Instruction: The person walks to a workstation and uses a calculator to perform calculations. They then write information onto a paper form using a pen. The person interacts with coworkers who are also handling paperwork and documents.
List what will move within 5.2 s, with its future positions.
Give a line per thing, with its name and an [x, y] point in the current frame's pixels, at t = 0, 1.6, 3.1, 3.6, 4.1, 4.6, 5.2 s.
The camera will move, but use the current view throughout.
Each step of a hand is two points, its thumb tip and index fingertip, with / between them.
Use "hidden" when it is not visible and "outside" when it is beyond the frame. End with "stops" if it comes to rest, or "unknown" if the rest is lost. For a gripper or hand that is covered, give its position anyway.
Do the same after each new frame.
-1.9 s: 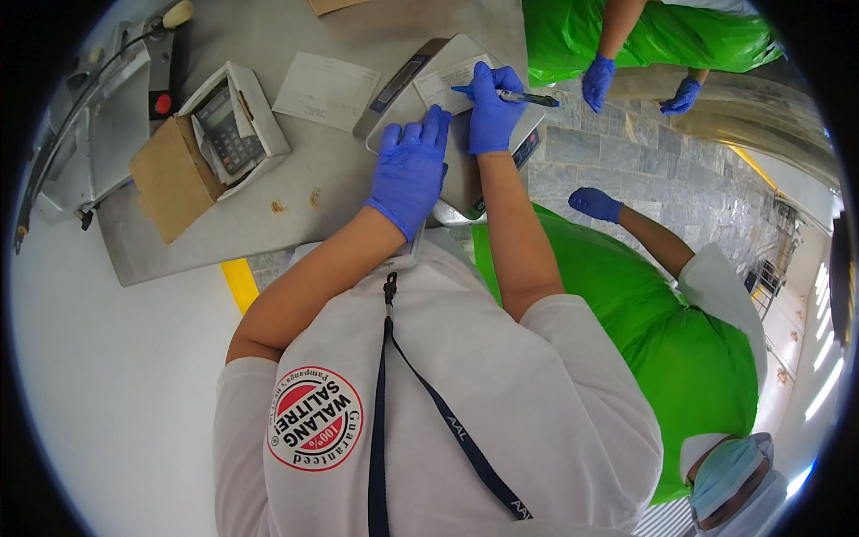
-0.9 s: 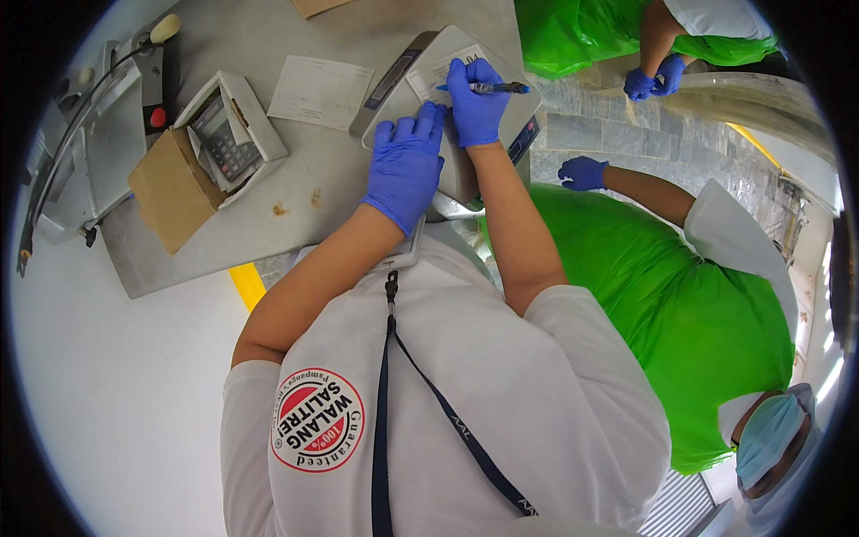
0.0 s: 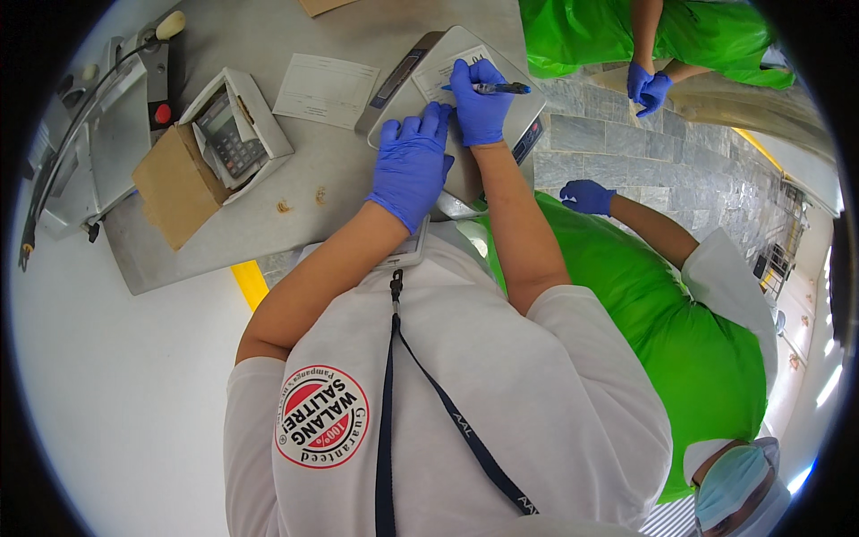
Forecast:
blue ballpoint pen: [487, 89] [494, 88] [499, 95] [493, 94] [538, 98] [538, 101] [530, 107]
right hand: [453, 65]/[465, 89] [464, 64]/[466, 85] [465, 68]/[471, 91] [459, 67]/[467, 90] [531, 66]/[520, 84] [536, 72]/[524, 72] [510, 74]/[511, 79]

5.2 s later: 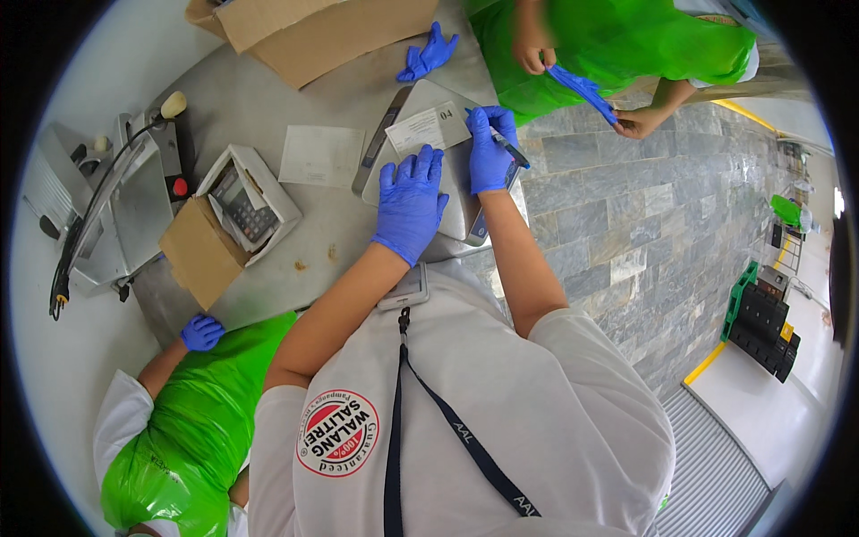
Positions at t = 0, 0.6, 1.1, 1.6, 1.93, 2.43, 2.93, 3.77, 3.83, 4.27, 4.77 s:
blue ballpoint pen: [501, 140] [490, 131] [480, 137] [477, 138] [478, 137] stops
right hand: [476, 113]/[478, 118] [457, 116]/[471, 137] [446, 125]/[459, 144] [444, 125]/[455, 142] [445, 124]/[459, 142] [448, 124]/[462, 143] [449, 123]/[464, 142] [451, 121]/[464, 140] stops

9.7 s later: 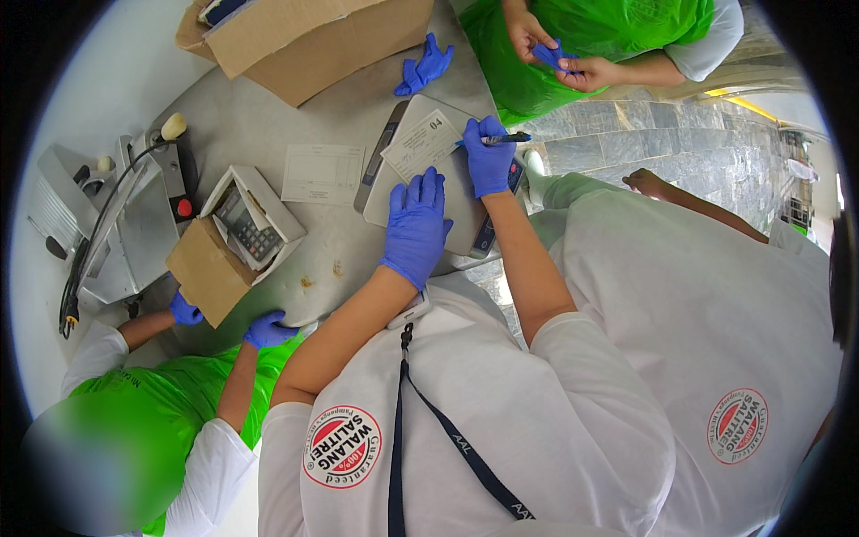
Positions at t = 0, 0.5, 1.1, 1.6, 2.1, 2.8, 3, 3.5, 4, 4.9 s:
blue ballpoint pen: [494, 140] [489, 141] [487, 140] [492, 139] [490, 137] [455, 190] [452, 209] [497, 171] [495, 161] [495, 171]
right hand: [466, 123]/[481, 143] [457, 126]/[473, 144] [456, 126]/[471, 145] [462, 121]/[476, 141] [464, 120]/[475, 139] [436, 177]/[438, 161] [431, 190]/[426, 176] [481, 147]/[490, 140] [478, 140]/[486, 130] [475, 146]/[482, 140]

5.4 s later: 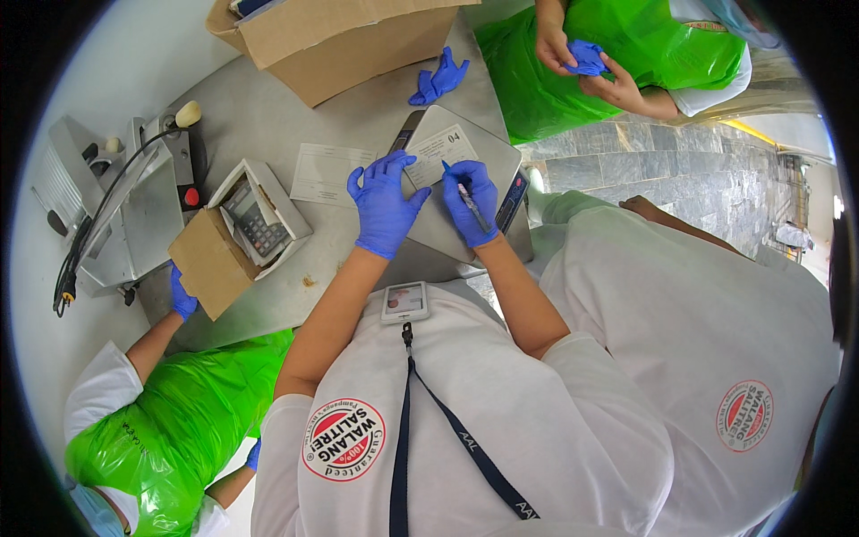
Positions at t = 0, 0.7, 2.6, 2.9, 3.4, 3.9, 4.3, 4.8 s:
blue ballpoint pen: [466, 197] [505, 181] [466, 184] [470, 184] [467, 183] [474, 171] [473, 155] [492, 163]
left hand: [424, 191]/[412, 159] [435, 198]/[424, 165] [421, 176]/[420, 171] [417, 177]/[418, 172] [418, 174]/[411, 170] [415, 180]/[410, 176] [412, 184]/[411, 177] [415, 189]/[407, 163]
right hand: [448, 179]/[455, 172] [482, 155]/[489, 143] [462, 170]/[479, 144] [460, 170]/[476, 145] [457, 171]/[473, 146] [457, 153]/[471, 138] [462, 144]/[473, 125] [484, 138]/[484, 124]

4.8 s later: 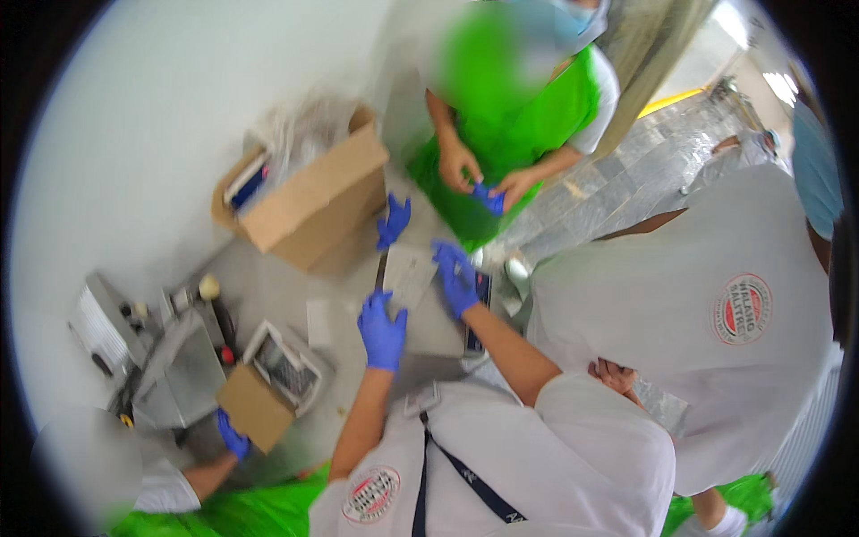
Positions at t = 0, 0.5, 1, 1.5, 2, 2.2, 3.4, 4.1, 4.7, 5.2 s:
blue ballpoint pen: [452, 273] [446, 280] [436, 282] [439, 278] [440, 277] [452, 268] [409, 278] [516, 242] [536, 249] [569, 236]
white paper form marked 04: [411, 279] [411, 279] [411, 279] [411, 279] [411, 279] [408, 284] [418, 290] [502, 238] [519, 254] [573, 220]
white paper form copy: hidden hidden hidden hidden hidden hidden hidden [328, 281] [321, 296] [321, 299]
left hand: [403, 313]/[390, 296] [421, 336]/[413, 308] [422, 333]/[413, 307] [422, 331]/[414, 304] [421, 332]/[413, 305] [421, 318]/[408, 295] [412, 305]/[399, 283] [319, 300]/[318, 296] [318, 302]/[301, 300] [331, 297]/[318, 284]
right hand: [439, 256]/[436, 246] [413, 277]/[422, 282] [411, 280]/[423, 289] [412, 275]/[426, 284] [413, 274]/[425, 283] [424, 263]/[429, 265] [413, 277]/[404, 266] [519, 244]/[532, 236] [527, 254]/[529, 245] [562, 238]/[568, 233]

